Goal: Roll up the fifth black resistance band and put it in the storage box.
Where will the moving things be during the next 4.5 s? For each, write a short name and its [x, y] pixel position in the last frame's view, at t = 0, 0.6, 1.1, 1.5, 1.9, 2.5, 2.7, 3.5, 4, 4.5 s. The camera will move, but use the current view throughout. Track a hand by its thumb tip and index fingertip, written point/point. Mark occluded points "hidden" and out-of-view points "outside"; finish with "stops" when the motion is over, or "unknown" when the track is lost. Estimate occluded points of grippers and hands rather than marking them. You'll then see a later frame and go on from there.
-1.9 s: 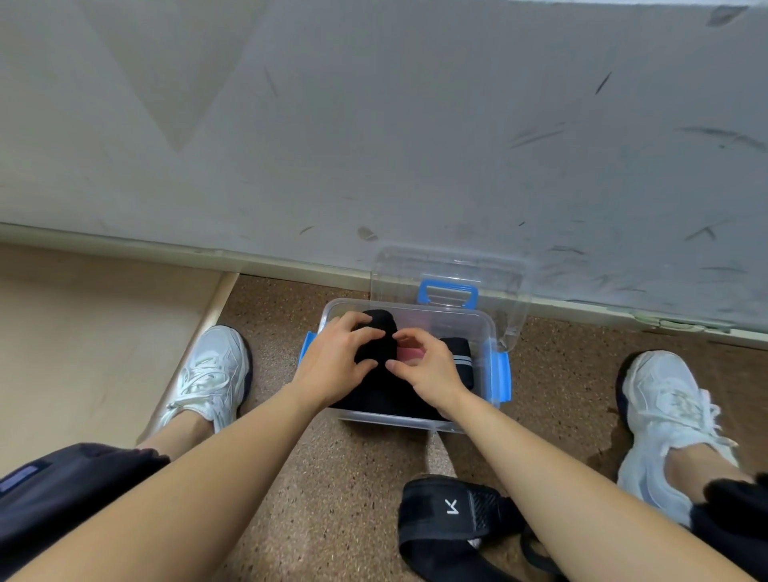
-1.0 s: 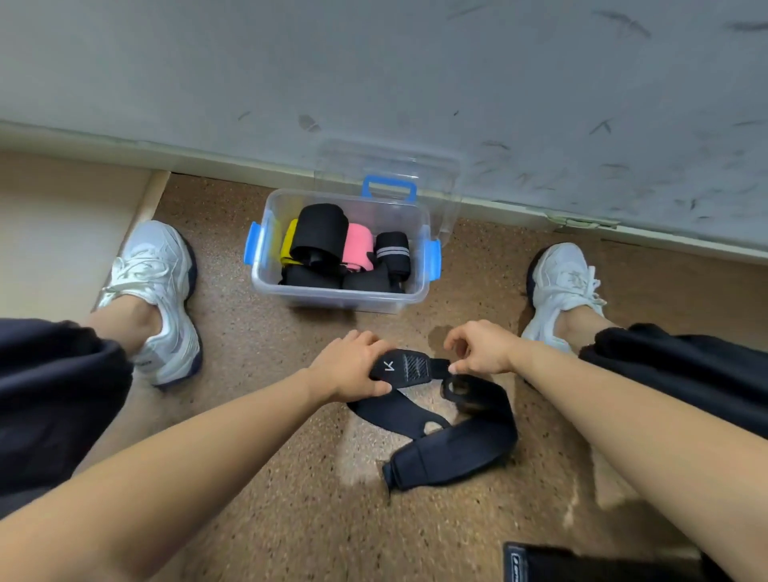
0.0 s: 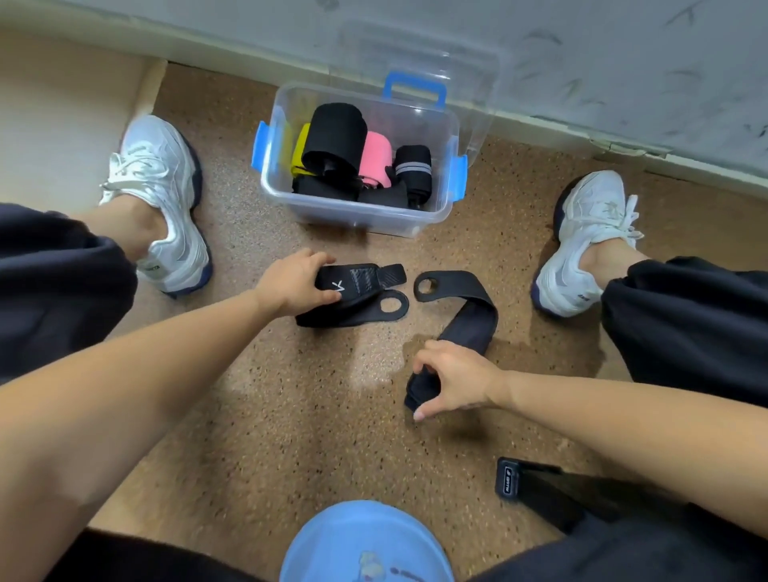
black wrist strap with white logo and thumb loop: [346, 294] [350, 292] [370, 227] [380, 218] [440, 146] [438, 103] [459, 96] outside outside outside
black wrist strap with thumb loop: [468, 326] [452, 320] [491, 264] [501, 250] [609, 184] [663, 160] [605, 204] [735, 78] [724, 76] [718, 100]
left hand: [340, 296]/[329, 259] [359, 282]/[353, 283] [381, 199]/[387, 208] [446, 144]/[464, 151] [413, 114]/[402, 121] [474, 33]/[465, 68] [525, 18]/[502, 50] outside outside outside
right hand: [414, 418]/[422, 376] [435, 343]/[436, 342] [507, 222]/[508, 224] [504, 139]/[523, 153] [601, 57]/[620, 71] [593, 12]/[604, 26] [555, 81]/[564, 87] outside outside outside

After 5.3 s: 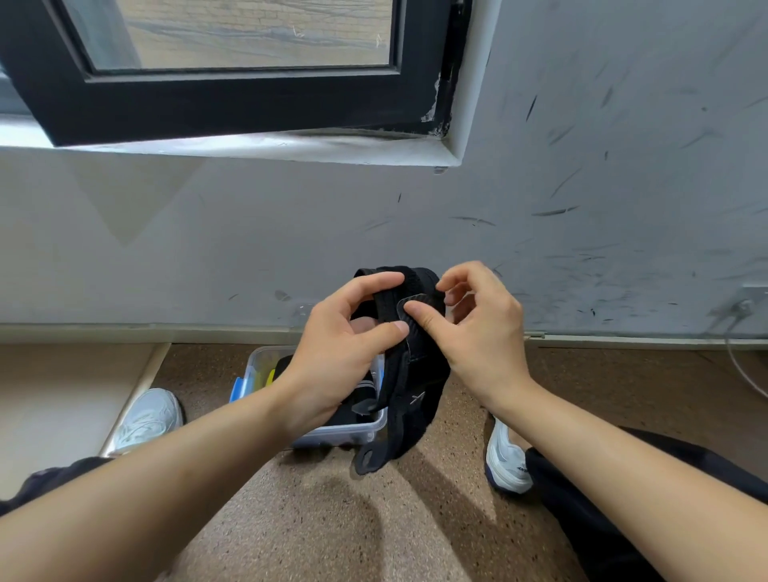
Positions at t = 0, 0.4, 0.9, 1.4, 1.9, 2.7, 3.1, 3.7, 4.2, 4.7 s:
black wrist strap with white logo and thumb loop: [390, 314] [371, 312] [370, 339] [365, 353] [373, 358] [397, 382] [379, 386] [383, 381] [408, 379] [363, 350]
black wrist strap with thumb loop: [418, 390] [393, 367] [394, 382] [396, 402] [405, 395] [437, 407] [459, 403] [403, 448] [428, 424] [394, 419]
left hand: [402, 331]/[402, 280] [386, 319]/[381, 266] [391, 320]/[385, 289] [389, 308]/[383, 304] [401, 338]/[398, 317] [366, 376]/[393, 366] [342, 402]/[344, 391] [381, 329]/[381, 330] [383, 306]/[393, 264] [357, 263]/[358, 249]
right hand: [408, 301]/[436, 295] [405, 324]/[413, 293] [402, 318]/[411, 312] [395, 327]/[401, 317] [403, 323]/[403, 313] [411, 369]/[400, 342] [453, 363]/[441, 342] [399, 352]/[394, 322] [414, 303]/[391, 302] [387, 248]/[366, 262]

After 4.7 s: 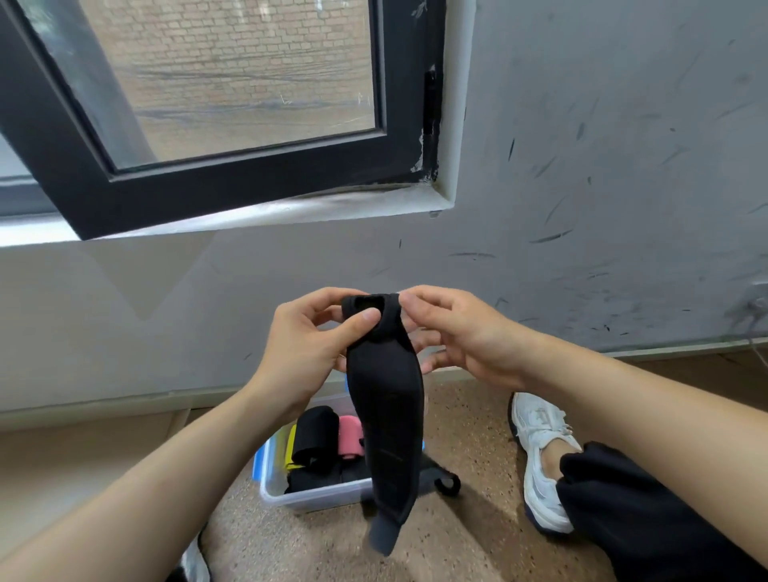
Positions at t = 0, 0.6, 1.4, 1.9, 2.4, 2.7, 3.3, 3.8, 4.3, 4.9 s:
black wrist strap with white logo and thumb loop: [386, 402] [372, 369] [380, 369] [379, 378] [381, 373] [388, 364] [364, 383] [362, 359] [372, 365] [366, 358]
black wrist strap with thumb loop: [426, 470] [407, 473] [403, 470] [407, 465] [409, 468] [420, 466] [343, 480] [359, 461] [363, 459] [365, 457]
left hand: [371, 316]/[370, 303] [345, 301]/[345, 277] [352, 287]/[368, 308] [349, 306]/[360, 293] [345, 305]/[357, 281] [355, 308]/[365, 304] [347, 309]/[355, 297] [346, 310]/[349, 281] [354, 287]/[364, 303] [355, 308]/[349, 282]
right hand: [398, 300]/[379, 314] [361, 287]/[354, 273] [374, 296]/[370, 277] [375, 303]/[371, 284] [374, 289]/[367, 287] [381, 292]/[375, 278] [374, 326]/[364, 296] [367, 297]/[359, 294] [376, 302]/[366, 282] [371, 290]/[358, 290]

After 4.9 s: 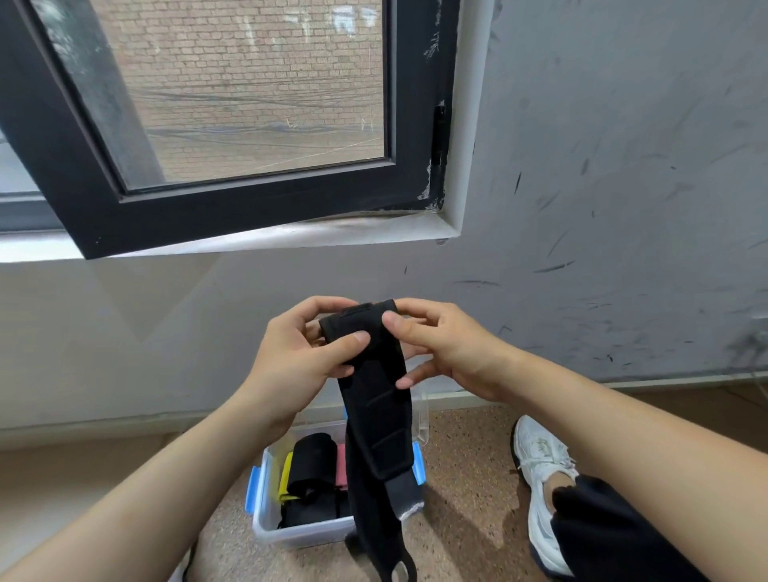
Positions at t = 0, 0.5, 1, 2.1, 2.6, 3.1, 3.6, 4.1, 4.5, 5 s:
black wrist strap with white logo and thumb loop: [374, 390] [380, 388] [376, 390] [375, 385] [382, 371] [391, 360] [382, 353] [381, 344] stops
black wrist strap with thumb loop: [372, 498] [422, 492] [353, 482] [343, 461] [368, 436] [392, 441] [384, 439] [387, 421] [374, 397] [384, 385]
left hand: [364, 338]/[359, 311] [370, 341]/[374, 321] [366, 335]/[370, 325] [362, 334]/[372, 335] [370, 354]/[363, 315] [376, 343]/[390, 350] [373, 335]/[376, 332] [371, 349]/[372, 314] [364, 334]/[360, 311] [379, 347]/[362, 306]
right hand: [382, 320]/[367, 319] [385, 327]/[381, 310] [384, 348]/[380, 315] [385, 359]/[382, 327] [389, 321]/[370, 330] [396, 338]/[389, 311] [385, 350]/[383, 319] [394, 332]/[381, 321] [386, 364]/[384, 318] [388, 333]/[379, 324]

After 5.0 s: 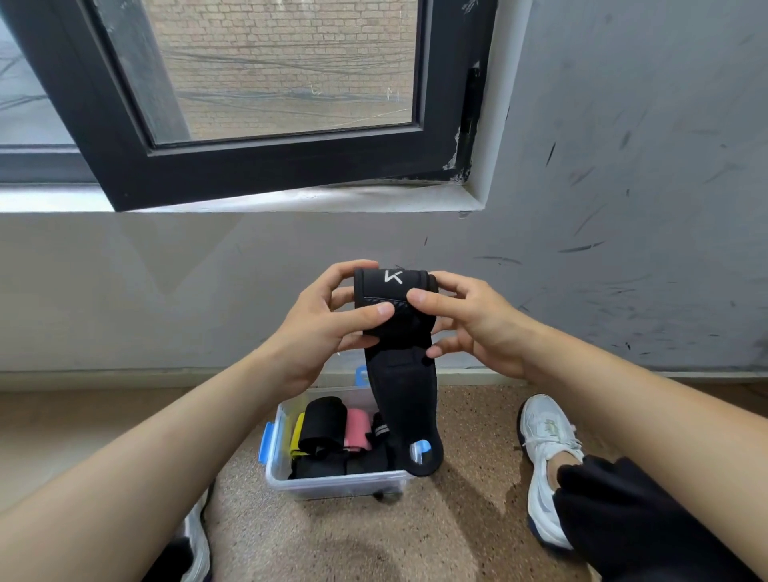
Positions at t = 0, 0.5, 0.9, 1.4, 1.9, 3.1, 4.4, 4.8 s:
black wrist strap with white logo and thumb loop: [395, 305] [389, 304] [393, 303] [392, 306] [392, 307] [371, 364] [387, 422] [382, 415]
black wrist strap with thumb loop: [398, 348] [389, 329] [397, 333] [394, 318] [393, 313] [371, 364] [387, 422] [382, 415]
left hand: [396, 310]/[381, 270] [386, 292]/[386, 284] [398, 314]/[384, 276] [388, 298]/[390, 292] [391, 326]/[386, 287] [371, 360]/[362, 353] [382, 430]/[394, 413] [384, 428]/[377, 410]
right hand: [406, 297]/[397, 289] [404, 315]/[402, 280] [405, 297]/[394, 291] [407, 333]/[397, 277] [409, 312]/[396, 286] [388, 367]/[401, 358] [404, 470]/[409, 417] [404, 470]/[409, 416]

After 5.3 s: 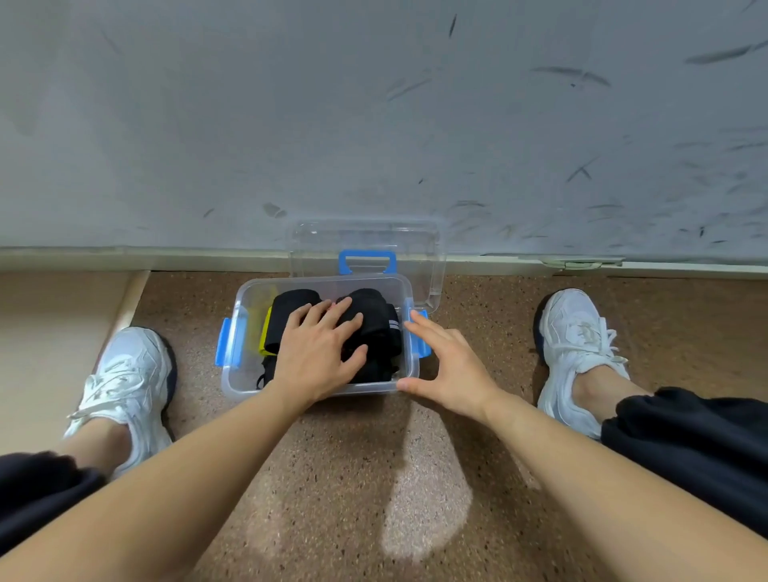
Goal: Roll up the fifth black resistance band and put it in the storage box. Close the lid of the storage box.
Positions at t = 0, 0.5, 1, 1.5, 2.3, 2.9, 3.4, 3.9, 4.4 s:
clear plastic lid with blue handle: [367, 259] [367, 259] [347, 263] [348, 262] [325, 335] stops
left hand: [364, 346]/[357, 322] [368, 357]/[358, 323] [368, 359]/[355, 326] [325, 341]/[325, 312] [305, 400]/[290, 365] [242, 350]/[211, 329] [239, 351]/[222, 338] [313, 377]/[305, 340] [312, 378]/[306, 339]
right hand: [396, 381]/[406, 318] [441, 258]/[457, 241] [417, 240]/[414, 250] [417, 260]/[417, 257] [367, 398]/[369, 347] [318, 389]/[321, 329] [318, 389]/[321, 327] [398, 325]/[432, 295] [400, 324]/[414, 308]

